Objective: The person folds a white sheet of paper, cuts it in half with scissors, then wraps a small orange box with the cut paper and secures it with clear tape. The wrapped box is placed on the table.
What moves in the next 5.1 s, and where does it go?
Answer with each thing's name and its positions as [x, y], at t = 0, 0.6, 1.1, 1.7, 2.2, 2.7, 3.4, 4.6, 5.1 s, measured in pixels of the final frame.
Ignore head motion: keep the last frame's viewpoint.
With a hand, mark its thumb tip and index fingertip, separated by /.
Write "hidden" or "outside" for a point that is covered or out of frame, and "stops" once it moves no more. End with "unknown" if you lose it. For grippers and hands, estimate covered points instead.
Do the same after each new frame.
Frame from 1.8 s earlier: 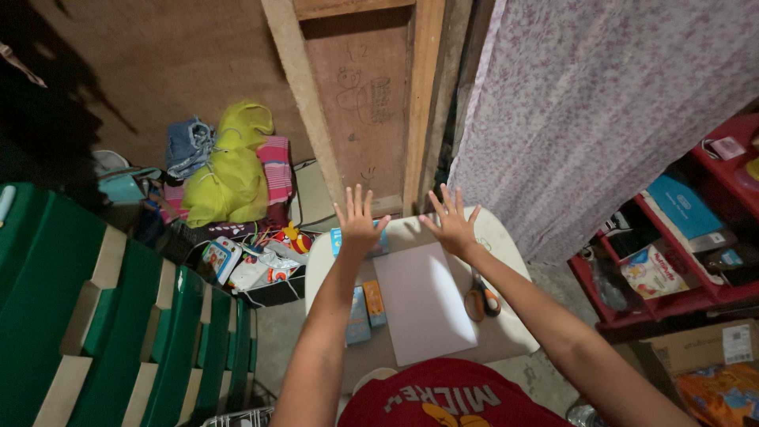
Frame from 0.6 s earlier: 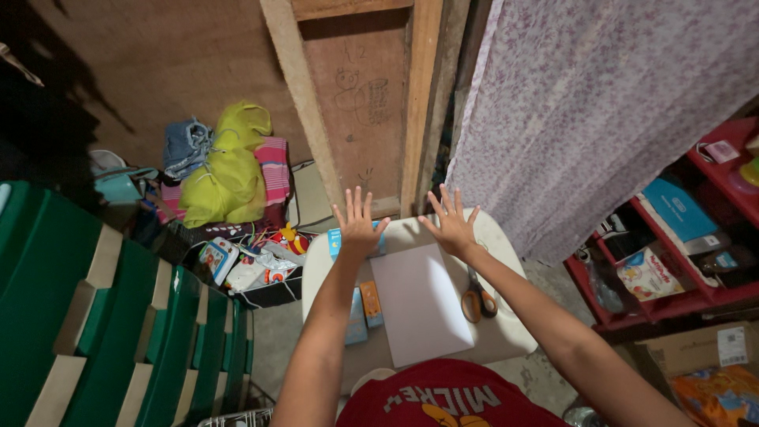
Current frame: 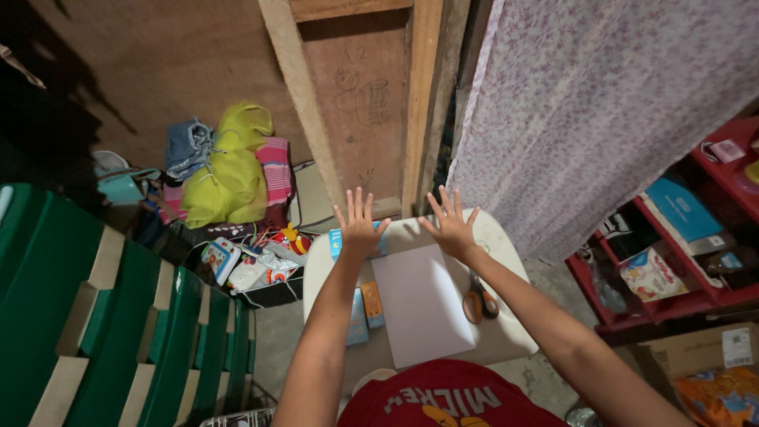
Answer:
white sheet of paper: [422, 306] [422, 306] [422, 306] [422, 306] [422, 306] [422, 306] [422, 306] [436, 321] [501, 337]
stack of white paper: [422, 306] [422, 306] [422, 306] [422, 306] [422, 306] [422, 306] [422, 306] [437, 309] [497, 315]
orange and black scissors: [478, 295] [478, 295] [478, 295] [478, 295] [478, 295] [481, 289] [483, 255] [477, 236] [477, 236]
roll of clear tape: hidden hidden [511, 291] [511, 291] [511, 291] [511, 291] [485, 230] [479, 209] [479, 209]
small bundle of green string: hidden hidden [455, 246] [466, 247] [473, 204] [465, 197] stops
left hand: [389, 220]/[368, 193] [389, 224]/[369, 196] [400, 282]/[381, 261] [431, 333]/[409, 311] [439, 328]/[420, 307] [493, 332]/[489, 299] [487, 280]/[473, 259] [433, 276]/[419, 258] [455, 333]/[441, 310]
right hand: [421, 222]/[432, 195] [420, 227]/[431, 198] [474, 232]/[493, 216] [468, 263]/[478, 254] [487, 215]/[491, 216] [530, 288]/[535, 279] [501, 246]/[506, 247] [529, 337]/[534, 343] [552, 327]/[551, 328]

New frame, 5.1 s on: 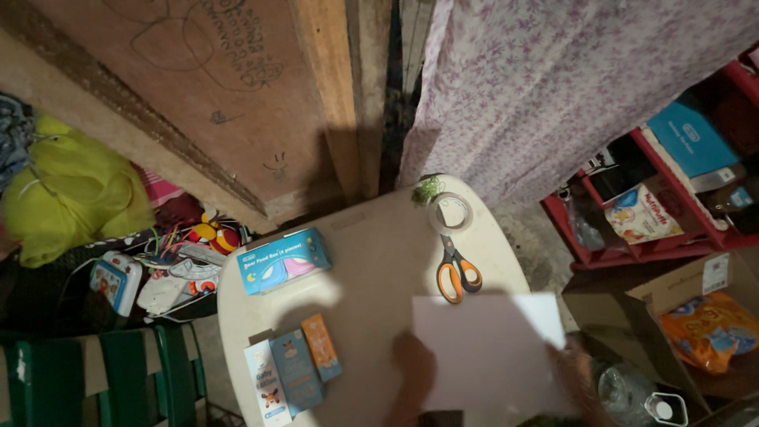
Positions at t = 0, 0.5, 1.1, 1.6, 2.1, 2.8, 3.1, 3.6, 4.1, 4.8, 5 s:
white sheet of paper: [489, 353] [500, 314] [489, 309] [486, 304] [492, 305] [495, 293] [495, 291] [492, 287] [473, 326] [439, 333] [437, 335]
stack of white paper: [489, 353] [500, 314] [489, 309] [482, 308] stops
small orange box: [321, 346] [321, 346] [321, 346] [321, 346] [321, 346] [321, 346] [321, 346] [321, 346] [321, 346] [336, 354] [340, 357]
left hand: [431, 350]/[410, 323] [495, 393]/[473, 334] [478, 357]/[475, 331] [485, 376]/[485, 360] [486, 353]/[482, 348] [495, 350]/[489, 334] [488, 350]/[484, 334] [488, 319]/[479, 319] [471, 403]/[475, 391] [318, 330]/[303, 314] [327, 327]/[312, 313]
right hand: [550, 335]/[547, 332] [538, 279]/[538, 281] [535, 279]/[542, 272] [552, 290]/[560, 276] [506, 349]/[501, 345] [503, 347]/[504, 332] [504, 346]/[507, 336] [511, 357]/[507, 340] [523, 353]/[507, 351] [439, 383]/[437, 360] [439, 378]/[443, 363]

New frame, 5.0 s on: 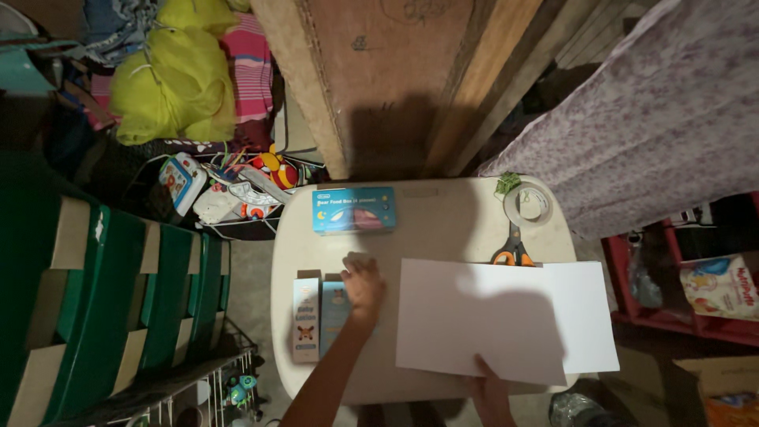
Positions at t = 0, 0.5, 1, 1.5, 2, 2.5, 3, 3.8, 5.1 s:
white sheet of paper: [479, 320] [480, 316] [441, 330] [439, 331] [437, 323] [438, 323] [438, 322] [437, 322] [430, 318]
left hand: [379, 275]/[368, 258] [406, 281]/[395, 264] [463, 323]/[457, 313] [418, 324]/[409, 308] [418, 331]/[395, 305] [425, 334]/[396, 306] [427, 336]/[396, 306] [433, 344]/[398, 304] [454, 361]/[420, 334]
right hand: [474, 358]/[479, 347] [497, 365]/[496, 358] [492, 397]/[475, 357] [429, 328]/[436, 293] [422, 311]/[430, 281] [418, 307]/[426, 278] stops

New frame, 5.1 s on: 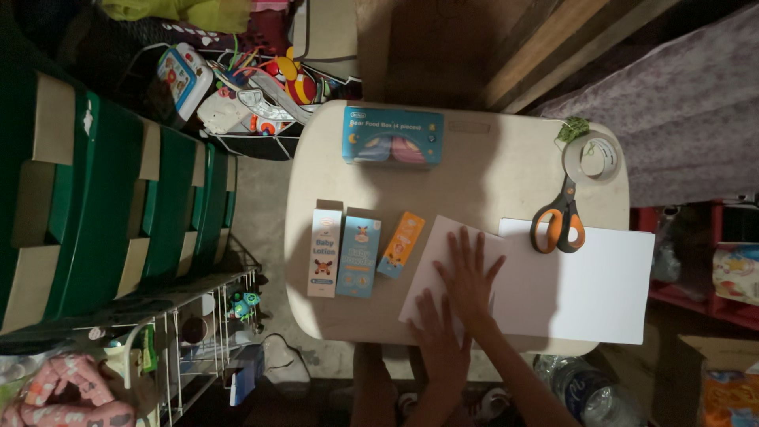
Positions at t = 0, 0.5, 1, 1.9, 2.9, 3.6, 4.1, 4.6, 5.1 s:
left hand: [472, 330]/[442, 296] [472, 330]/[441, 295] [472, 328]/[442, 294] [467, 328]/[444, 293] [466, 334]/[441, 298] [485, 264]/[483, 227] [485, 255]/[491, 230] [481, 257]/[492, 230] [462, 253]/[475, 224]
right hand: [438, 265]/[454, 235] [438, 265]/[454, 234] [439, 266]/[454, 235] [442, 266]/[457, 236] [472, 273]/[496, 248] [484, 295]/[499, 266] [482, 293]/[488, 257] [475, 341]/[477, 303] [464, 367]/[481, 338]

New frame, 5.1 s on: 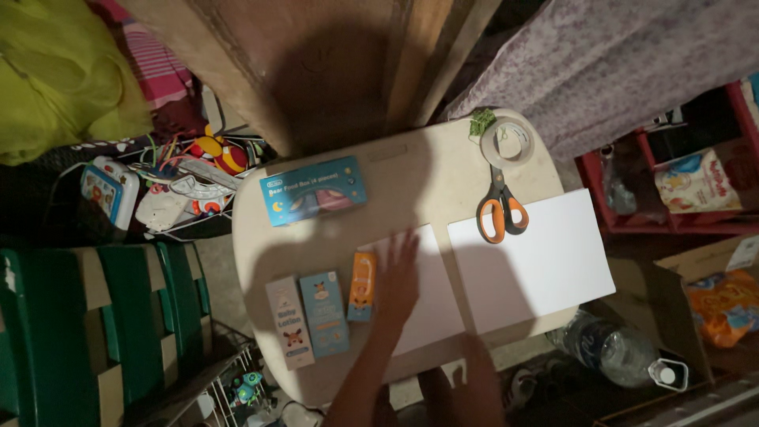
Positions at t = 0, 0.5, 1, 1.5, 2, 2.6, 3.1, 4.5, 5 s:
white sheet of paper: [415, 292] [407, 290] [457, 284] [443, 272] [429, 289] [440, 278] [429, 277] [385, 223] [399, 213]
orange and black scissors: [499, 199] [499, 199] [499, 199] [499, 199] [499, 199] [499, 199] [500, 201] [518, 293] [515, 290]
small orange box: [362, 285] [339, 253] [333, 269] [333, 269] [333, 269] [333, 269] [333, 269] hidden hidden
left hand: [413, 265]/[413, 235] [366, 261]/[355, 233] [416, 273]/[405, 260] [432, 275]/[434, 275] [453, 297]/[450, 283] [348, 287]/[338, 277] [352, 279]/[350, 298] [314, 255]/[315, 254] [333, 246]/[342, 249]
right hand: [459, 369]/[464, 335] [435, 314]/[455, 298] [472, 318]/[485, 294] [480, 297]/[503, 274] [478, 300]/[468, 285] [518, 261]/[514, 246] [507, 224]/[517, 215] [506, 314]/[506, 304] [525, 289]/[508, 304]

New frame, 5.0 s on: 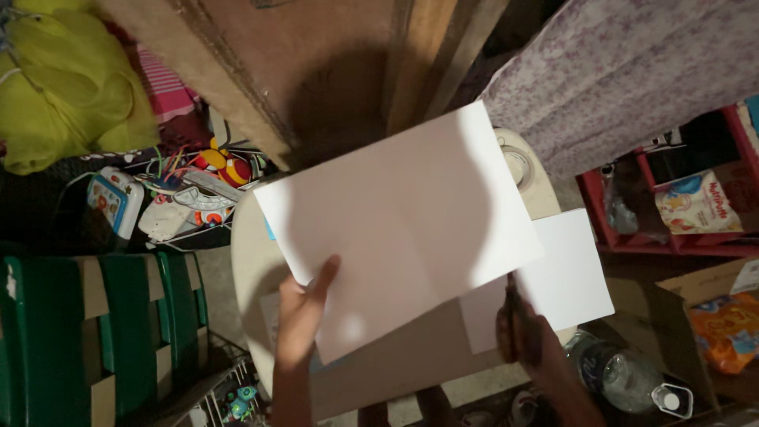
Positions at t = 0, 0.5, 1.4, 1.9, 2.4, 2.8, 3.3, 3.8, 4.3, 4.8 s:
white sheet of paper: [400, 231] [410, 231] [424, 263] [468, 260] [470, 307] [477, 310] [478, 305] [474, 299] [461, 296] [447, 288]
orange and black scissors: [514, 311] [527, 367] [483, 406] [487, 425] outside outside outside outside outside outside
left hand: [333, 263]/[341, 265] [335, 260]/[328, 247] [325, 300]/[322, 282] [364, 279]/[357, 271] [360, 286]/[348, 252] [375, 294]/[367, 280] [377, 289]/[369, 283] [376, 285]/[366, 276] [378, 291]/[361, 289] [374, 290]/[359, 292]
right hand: [523, 309]/[507, 324] [534, 361]/[517, 371] [476, 374]/[460, 389] [477, 400]/[465, 385] outside outside outside outside outside outside/[434, 426]

